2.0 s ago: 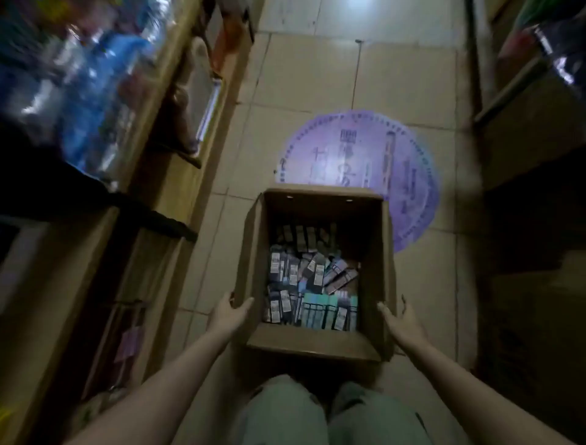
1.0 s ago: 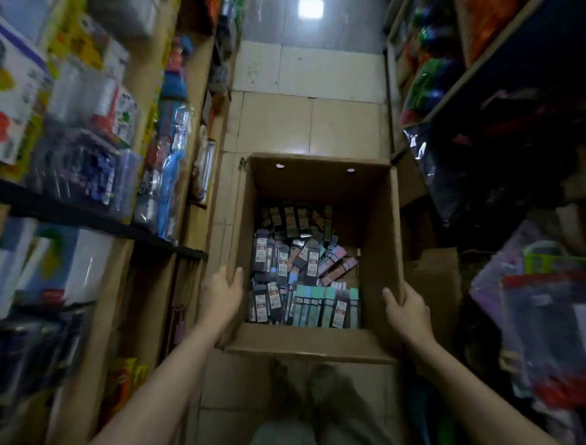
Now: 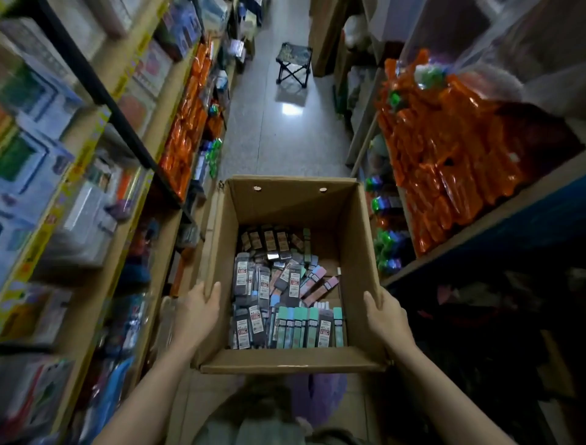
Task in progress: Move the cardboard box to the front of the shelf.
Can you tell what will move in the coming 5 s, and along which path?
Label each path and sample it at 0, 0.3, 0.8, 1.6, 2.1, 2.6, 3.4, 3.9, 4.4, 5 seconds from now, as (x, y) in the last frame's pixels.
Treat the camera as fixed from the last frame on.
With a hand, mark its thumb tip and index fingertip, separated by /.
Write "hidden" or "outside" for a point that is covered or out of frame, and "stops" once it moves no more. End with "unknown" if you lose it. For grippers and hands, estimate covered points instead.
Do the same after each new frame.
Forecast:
open cardboard box: (291, 277) (298, 172) (305, 70) outside outside outside outside outside outside (265, 69)
pink slim case: (311, 280) (315, 182) (320, 81) outside outside outside outside outside (259, 1) (261, 71)
pink slim case: (320, 291) (322, 192) (326, 90) (310, 1) outside outside outside outside (258, 7) (260, 75)
green slim case: (307, 244) (315, 173) (316, 93) (306, 11) outside outside outside (233, 7) (248, 41) (251, 100)
left hand: (216, 282)/(212, 298) (237, 175)/(234, 188) (259, 77)/(258, 86) outside outside outside outside outside (285, 11)/(288, 15) (282, 82)/(283, 85)
right hand: (364, 290)/(363, 288) (361, 192)/(362, 196) (354, 87)/(354, 93) outside/(330, 0) outside outside outside outside outside (254, 61)/(253, 66)

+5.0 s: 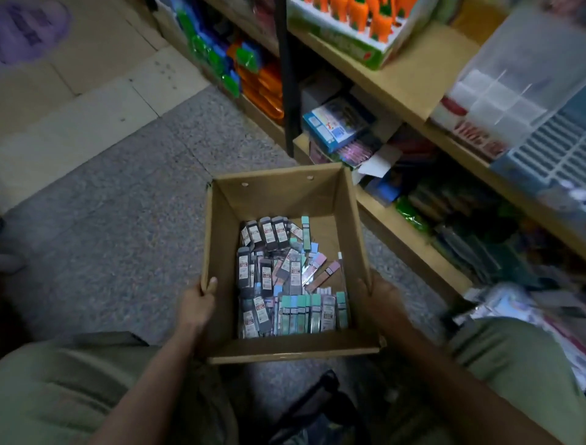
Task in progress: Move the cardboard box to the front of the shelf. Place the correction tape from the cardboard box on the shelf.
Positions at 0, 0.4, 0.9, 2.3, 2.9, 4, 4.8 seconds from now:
open cardboard box: (286, 264) (293, 266) (287, 282) (298, 224) stops
pink slim case: (312, 268) (314, 267) (311, 282) (315, 253) (391, 221) outside outside
blue slim case: hidden hidden hidden (307, 256) (369, 225) (527, 165) (524, 169)
grey labelled case: hidden hidden hidden (282, 255) (349, 223) (511, 151) (514, 151)
left hand: (213, 278)/(215, 287) (227, 282)/(228, 283) (236, 289)/(230, 276) (284, 257)/(286, 251) (369, 241)/(374, 211) (528, 163)/(537, 143) (521, 165)/(539, 142)
right hand: (359, 277)/(360, 273) (357, 269)/(358, 268) (358, 270)/(368, 247) (311, 253)/(318, 245) (374, 210)/(398, 179) outside outside

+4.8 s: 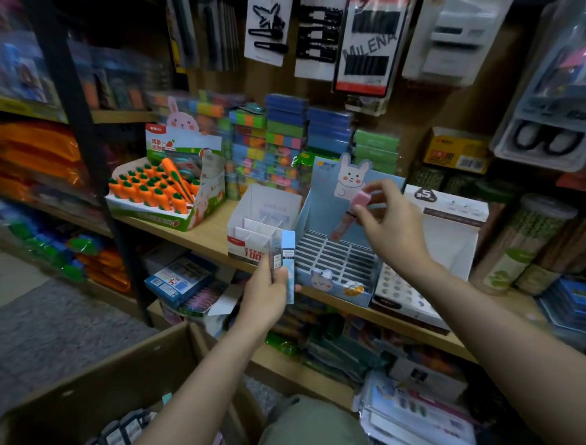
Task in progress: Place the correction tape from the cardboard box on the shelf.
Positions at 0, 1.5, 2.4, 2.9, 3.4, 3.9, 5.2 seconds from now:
pink slim case: (351, 215) (312, 210) stops
blue slim case: (287, 266) (298, 247) (341, 217) (336, 220) hidden hidden (338, 216)
grey labelled case: (276, 257) (282, 245) (281, 255) (285, 258) (267, 262) (264, 245) (261, 208)
left hand: (283, 264)/(287, 248) (293, 247)/(300, 235) (286, 252)/(290, 250) (290, 256)/(296, 254) (270, 255)/(275, 251) (257, 257)/(259, 248) (253, 227)/(247, 219)
right hand: (354, 203)/(361, 190) (294, 231)/(294, 210) (341, 207)/(345, 193) (336, 212)/(339, 197) (283, 213)/(286, 198) (276, 227)/(271, 214) (260, 191)/(262, 180)

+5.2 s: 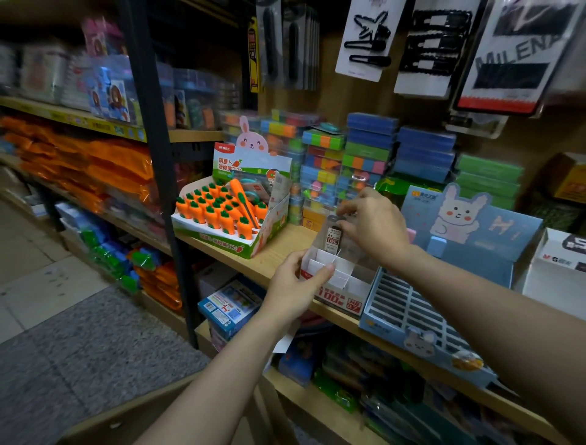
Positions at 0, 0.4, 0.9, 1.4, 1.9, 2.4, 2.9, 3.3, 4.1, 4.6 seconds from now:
grey labelled case: (333, 239) (324, 247) stops
pink slim case: hidden hidden hidden outside outside outside (236, 433) (363, 353) (421, 250) (413, 256)
grey labelled case: hidden hidden outside outside outside outside (214, 397) (300, 334) (362, 314) (358, 313)
left hand: (332, 265)/(324, 254) (240, 386)/(241, 368) outside outside outside outside (211, 388)/(223, 383) (307, 335)/(313, 330) (360, 307)/(369, 305) (356, 306)/(364, 303)
right hand: (337, 221)/(339, 208) (278, 332)/(269, 327) outside outside outside outside (233, 437)/(236, 424) (351, 350)/(376, 303) (424, 245)/(429, 223) (422, 233)/(428, 224)

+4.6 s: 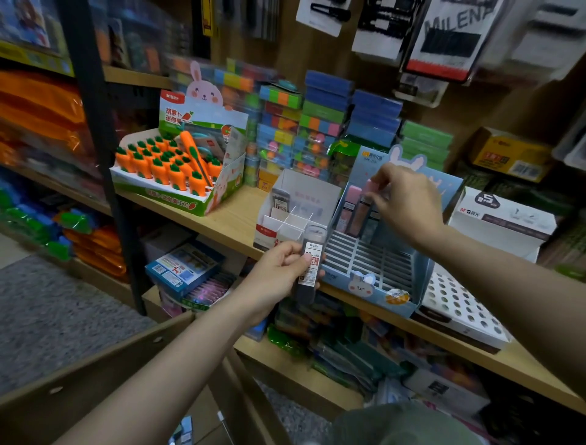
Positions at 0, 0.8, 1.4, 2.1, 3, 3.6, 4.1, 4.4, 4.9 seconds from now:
grey labelled case: (310, 262) (311, 262) (290, 221) (290, 189) (288, 196) stops
left hand: (308, 256)/(316, 254) (309, 256)/(317, 253) (286, 220)/(288, 214) (273, 211)/(265, 204) (275, 213)/(268, 205) (237, 275)/(238, 267) outside outside outside/(110, 441)
right hand: (369, 190)/(375, 182) (370, 196)/(377, 192) (293, 198)/(300, 192) (292, 172)/(300, 162) (287, 190)/(295, 172) (255, 229)/(244, 221) (193, 444)/(186, 442) (177, 444)/(182, 422) (172, 421)/(162, 414)

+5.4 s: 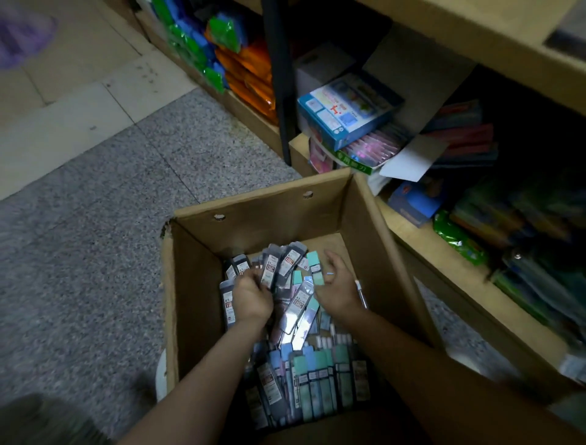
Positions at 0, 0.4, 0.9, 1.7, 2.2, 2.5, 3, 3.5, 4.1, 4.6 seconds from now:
green slim case: (316, 272) (367, 238) hidden hidden hidden hidden hidden hidden hidden hidden
grey labelled case: (269, 270) (322, 231) outside outside outside outside outside outside outside outside
left hand: (260, 282)/(263, 275) (323, 262)/(321, 206) outside outside outside outside outside outside outside (293, 281)/(298, 276)
right hand: (313, 288)/(322, 253) (359, 241)/(364, 178) unknown

